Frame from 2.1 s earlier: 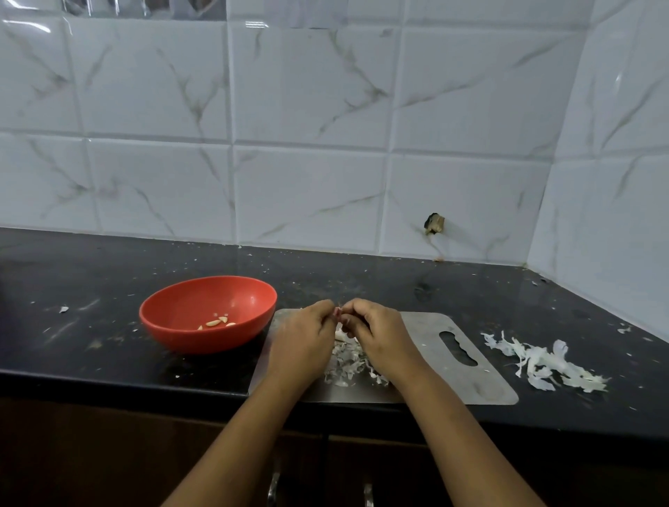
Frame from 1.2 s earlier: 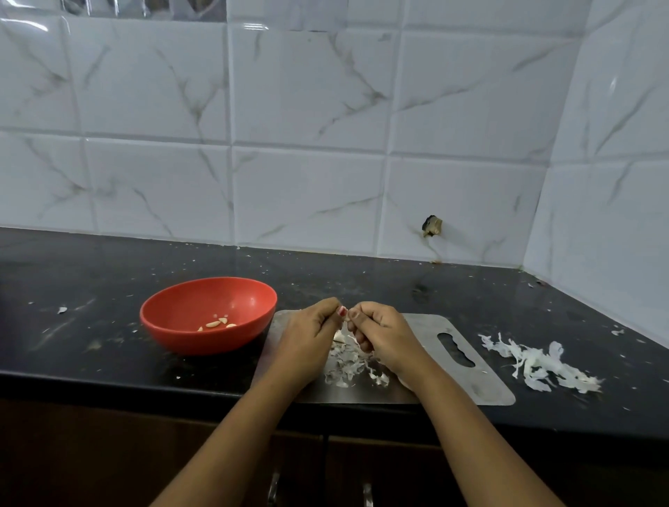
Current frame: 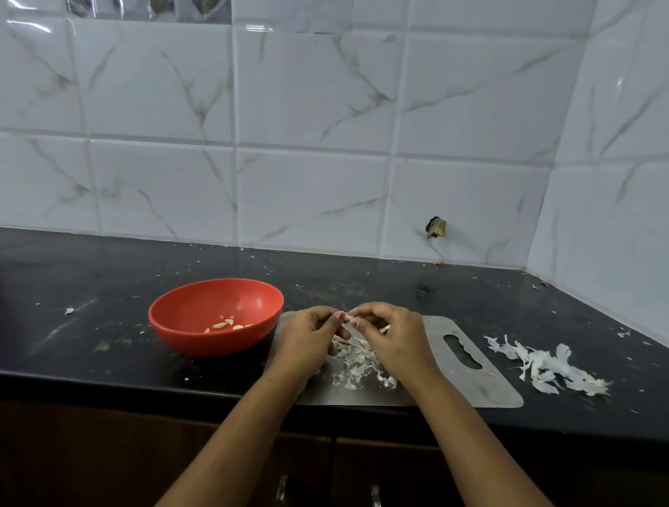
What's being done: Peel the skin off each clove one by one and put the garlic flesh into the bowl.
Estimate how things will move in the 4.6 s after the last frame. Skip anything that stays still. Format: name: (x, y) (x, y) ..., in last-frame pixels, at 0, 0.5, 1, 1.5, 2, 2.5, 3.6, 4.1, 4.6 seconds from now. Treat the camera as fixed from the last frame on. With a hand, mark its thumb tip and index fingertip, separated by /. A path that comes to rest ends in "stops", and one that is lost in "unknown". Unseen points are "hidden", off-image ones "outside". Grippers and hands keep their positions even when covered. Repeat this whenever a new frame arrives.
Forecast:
left hand: (340, 310)/(350, 320) (337, 312)/(348, 336) (338, 310)/(349, 323) (342, 315)/(347, 321) (353, 327)/(351, 323) (350, 329)/(349, 327) (348, 325)/(340, 316) stops
right hand: (351, 319)/(347, 314) (356, 314)/(355, 320) (357, 315)/(355, 320) (355, 325)/(358, 322) (354, 323)/(350, 320) stops

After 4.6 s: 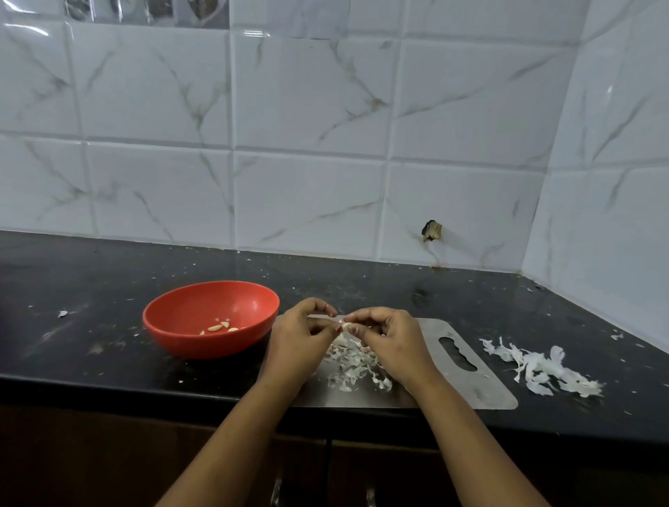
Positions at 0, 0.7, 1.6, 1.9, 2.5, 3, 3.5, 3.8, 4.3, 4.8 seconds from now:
left hand: (340, 326)/(337, 316) (340, 327)/(338, 316) (347, 328)/(339, 351) (342, 325)/(348, 347) (345, 319)/(354, 334) (346, 325)/(349, 323) (345, 327)/(352, 319) (344, 329)/(351, 319) (344, 326)/(344, 296) (348, 323)/(353, 331)
right hand: (346, 327)/(342, 319) (347, 327)/(341, 322) (347, 330)/(353, 315) (350, 325)/(356, 314) (356, 320)/(345, 317) (350, 327)/(349, 316) (342, 338)/(348, 326) stops

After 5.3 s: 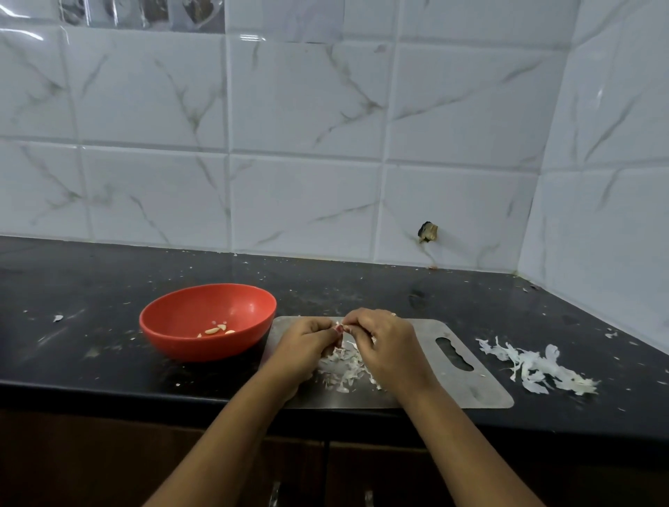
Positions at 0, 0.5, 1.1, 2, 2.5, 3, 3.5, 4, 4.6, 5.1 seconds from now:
small garlic clove: (341, 327) (341, 325) (340, 325) (341, 320) (304, 282) (230, 318) stops
small garlic clove: hidden hidden hidden hidden hidden hidden hidden (338, 341) (338, 322) (343, 324)
left hand: (338, 328)/(340, 346) (340, 325)/(345, 342) (339, 328)/(336, 352) (344, 327)/(346, 344) (314, 329)/(316, 322) (310, 331)/(308, 323) (314, 332)/(318, 330) (302, 337)/(312, 319) (327, 324)/(335, 310) (338, 325)/(336, 329)
right hand: (348, 325)/(342, 326) (349, 326)/(329, 301) (352, 330)/(352, 329) (348, 317)/(336, 311) (312, 288)/(319, 258) (265, 297)/(251, 282) (340, 292)/(339, 299) (341, 338)/(326, 336) (344, 323)/(337, 320) (345, 325)/(336, 323)

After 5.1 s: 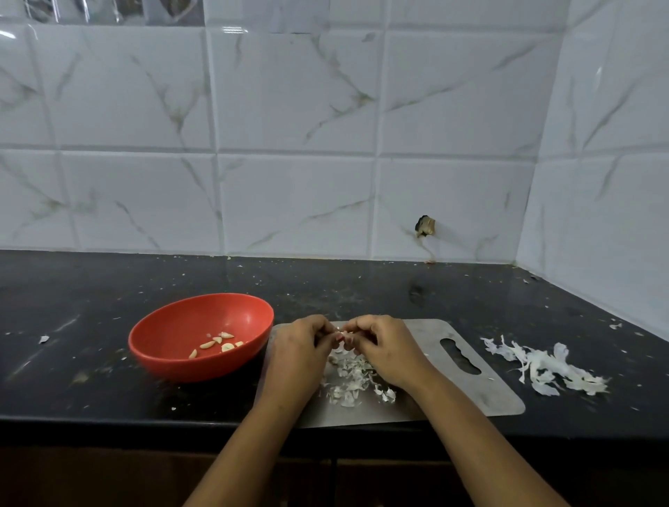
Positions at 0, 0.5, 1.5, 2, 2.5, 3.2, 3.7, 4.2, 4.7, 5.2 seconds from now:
left hand: (339, 333)/(338, 338) (326, 337)/(336, 333) (334, 322)/(337, 346) (334, 318)/(337, 343) (330, 317)/(331, 345) (335, 321)/(337, 349) (330, 320)/(331, 347) (333, 320)/(327, 351) (335, 324)/(344, 348) (340, 334)/(348, 352)
right hand: (346, 333)/(337, 331) (354, 327)/(344, 333) (345, 331)/(336, 332) (343, 327)/(333, 338) (343, 328)/(342, 337) (347, 331)/(340, 336) (348, 330)/(339, 337) (364, 321)/(364, 331) (353, 327)/(345, 326) (346, 334)/(339, 327)

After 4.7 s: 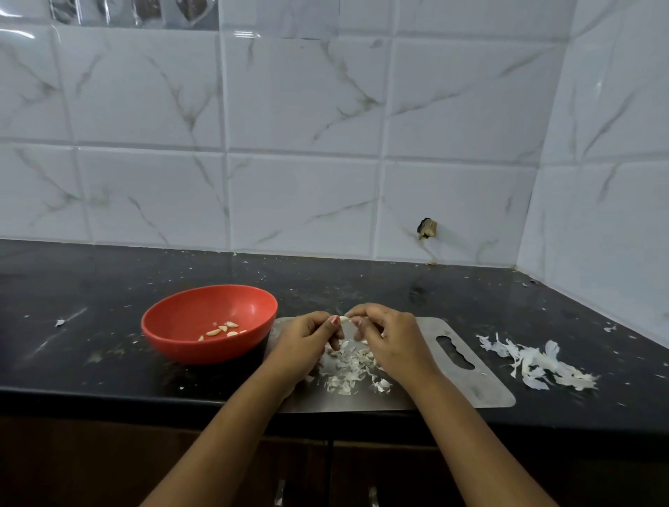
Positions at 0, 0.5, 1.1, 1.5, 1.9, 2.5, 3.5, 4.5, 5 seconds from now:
left hand: (336, 315)/(343, 338) (340, 325)/(347, 341) (333, 326)/(334, 346) (342, 333)/(351, 334) (347, 319)/(346, 332) (338, 323)/(357, 302) (336, 322)/(349, 323) (338, 321)/(340, 341) (326, 303)/(322, 333)
right hand: (353, 319)/(345, 317) (345, 325)/(339, 318) (344, 329)/(337, 320) (345, 320)/(339, 314) (350, 318)/(339, 316) (344, 321)/(344, 322) (345, 317)/(350, 340) (347, 323)/(340, 317) (361, 311)/(355, 318)

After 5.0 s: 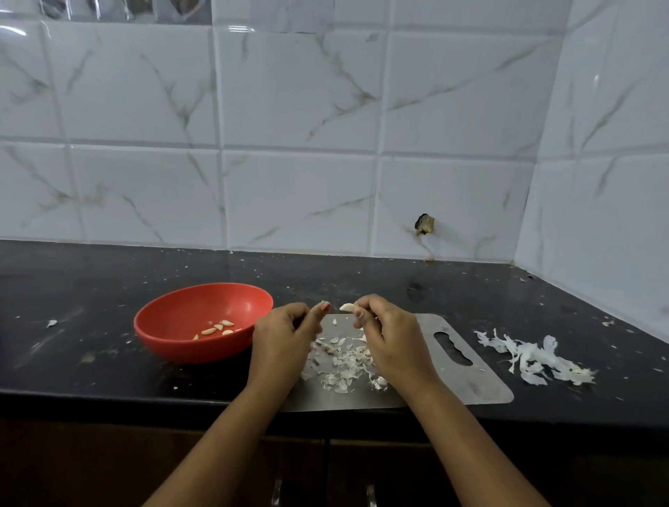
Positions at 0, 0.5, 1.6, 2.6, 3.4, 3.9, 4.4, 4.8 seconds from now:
small garlic clove: (348, 307) (349, 309) (341, 319) (345, 320) (339, 318) (342, 321) (338, 323) (337, 324)
left hand: (323, 300)/(319, 330) (322, 311)/(327, 304) (343, 315)/(340, 323) (338, 321)/(351, 322) (328, 317)/(340, 325) (333, 319)/(343, 331) (329, 313)/(332, 338) (329, 311)/(331, 337)
right hand: (358, 308)/(352, 315) (359, 309)/(351, 313) (341, 319)/(340, 320) (355, 321)/(346, 334) (348, 319)/(345, 323) (348, 319)/(340, 319) (344, 325)/(332, 321) (347, 326)/(331, 324)

